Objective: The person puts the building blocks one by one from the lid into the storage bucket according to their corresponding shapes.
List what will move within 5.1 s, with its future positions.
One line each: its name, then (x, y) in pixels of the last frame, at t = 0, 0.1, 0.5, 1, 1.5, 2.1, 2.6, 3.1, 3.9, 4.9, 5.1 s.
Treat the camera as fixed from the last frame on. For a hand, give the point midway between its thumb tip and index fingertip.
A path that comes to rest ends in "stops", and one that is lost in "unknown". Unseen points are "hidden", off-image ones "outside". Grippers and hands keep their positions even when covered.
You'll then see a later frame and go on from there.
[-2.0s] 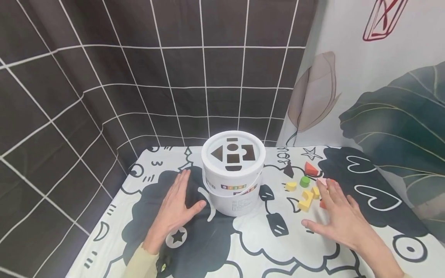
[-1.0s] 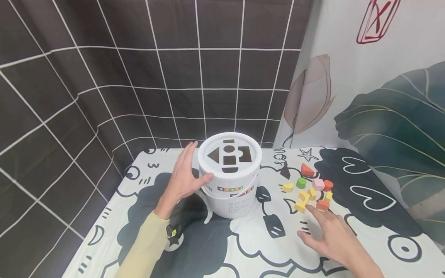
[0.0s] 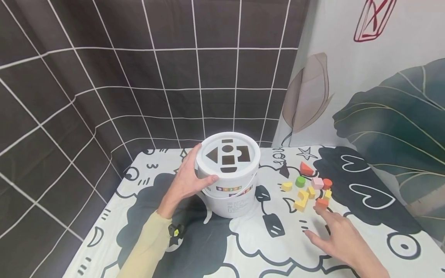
yellow arch block: (302, 201) (302, 201) (302, 201) (302, 201) (302, 201) (302, 201) (302, 201) (302, 200) (300, 202) (289, 175) (285, 171)
right hand: (313, 222) (315, 221) (316, 216) (311, 209) (309, 206) (308, 204) (308, 204) (308, 203) (306, 204) (296, 176) (292, 172)

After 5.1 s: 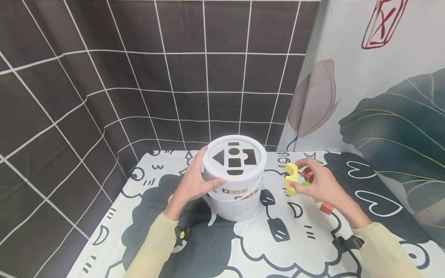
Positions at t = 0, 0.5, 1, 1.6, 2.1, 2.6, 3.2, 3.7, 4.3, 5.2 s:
yellow arch block: (291, 175) (286, 160) (275, 151) (260, 147) (255, 149) (255, 150) (254, 151) (253, 152) (252, 152) hidden
right hand: (298, 176) (292, 162) (280, 152) (265, 147) (260, 149) (259, 150) (259, 150) (259, 151) (256, 151) (266, 146)

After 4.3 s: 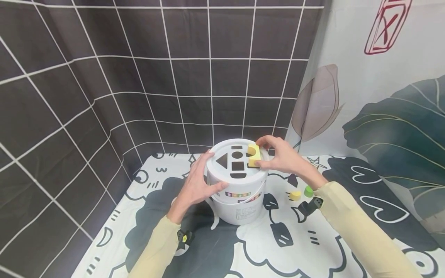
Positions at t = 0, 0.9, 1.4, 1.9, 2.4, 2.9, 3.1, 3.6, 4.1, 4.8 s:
right hand: (259, 154) (269, 149) (291, 156) (299, 167) (302, 179) (304, 186) (303, 188) (303, 192) stops

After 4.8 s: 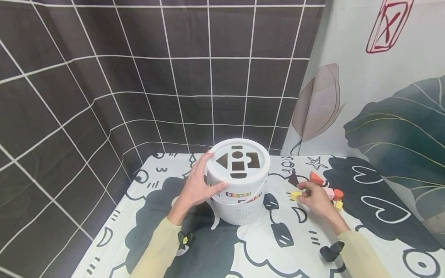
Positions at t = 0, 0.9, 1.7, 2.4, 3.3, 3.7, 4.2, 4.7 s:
yellow semicircle block: (296, 195) (296, 195) (296, 190) (294, 179) (282, 152) (273, 150) (254, 159) (239, 170)
right hand: (303, 194) (301, 196) (300, 191) (300, 179) (289, 153) (280, 151) (259, 160) (244, 172)

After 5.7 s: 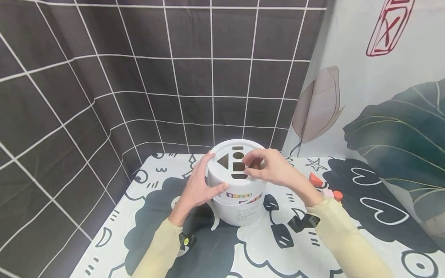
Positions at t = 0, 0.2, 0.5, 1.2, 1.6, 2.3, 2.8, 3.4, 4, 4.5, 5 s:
right hand: (249, 169) (261, 163) (281, 161) (305, 174) (319, 187) (332, 203) (336, 206) (339, 208) (339, 213) stops

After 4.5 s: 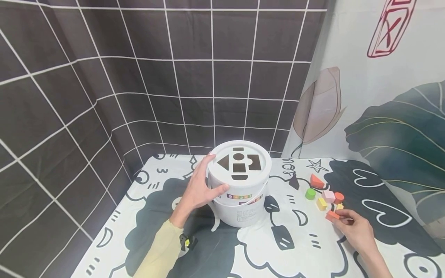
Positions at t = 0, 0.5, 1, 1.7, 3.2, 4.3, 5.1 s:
orange rectangular block: (332, 217) (330, 216) (321, 203) (303, 179) (255, 143) (239, 146) (240, 169)
right hand: (341, 217) (339, 216) (330, 205) (311, 178) (261, 142) (246, 144) (243, 142)

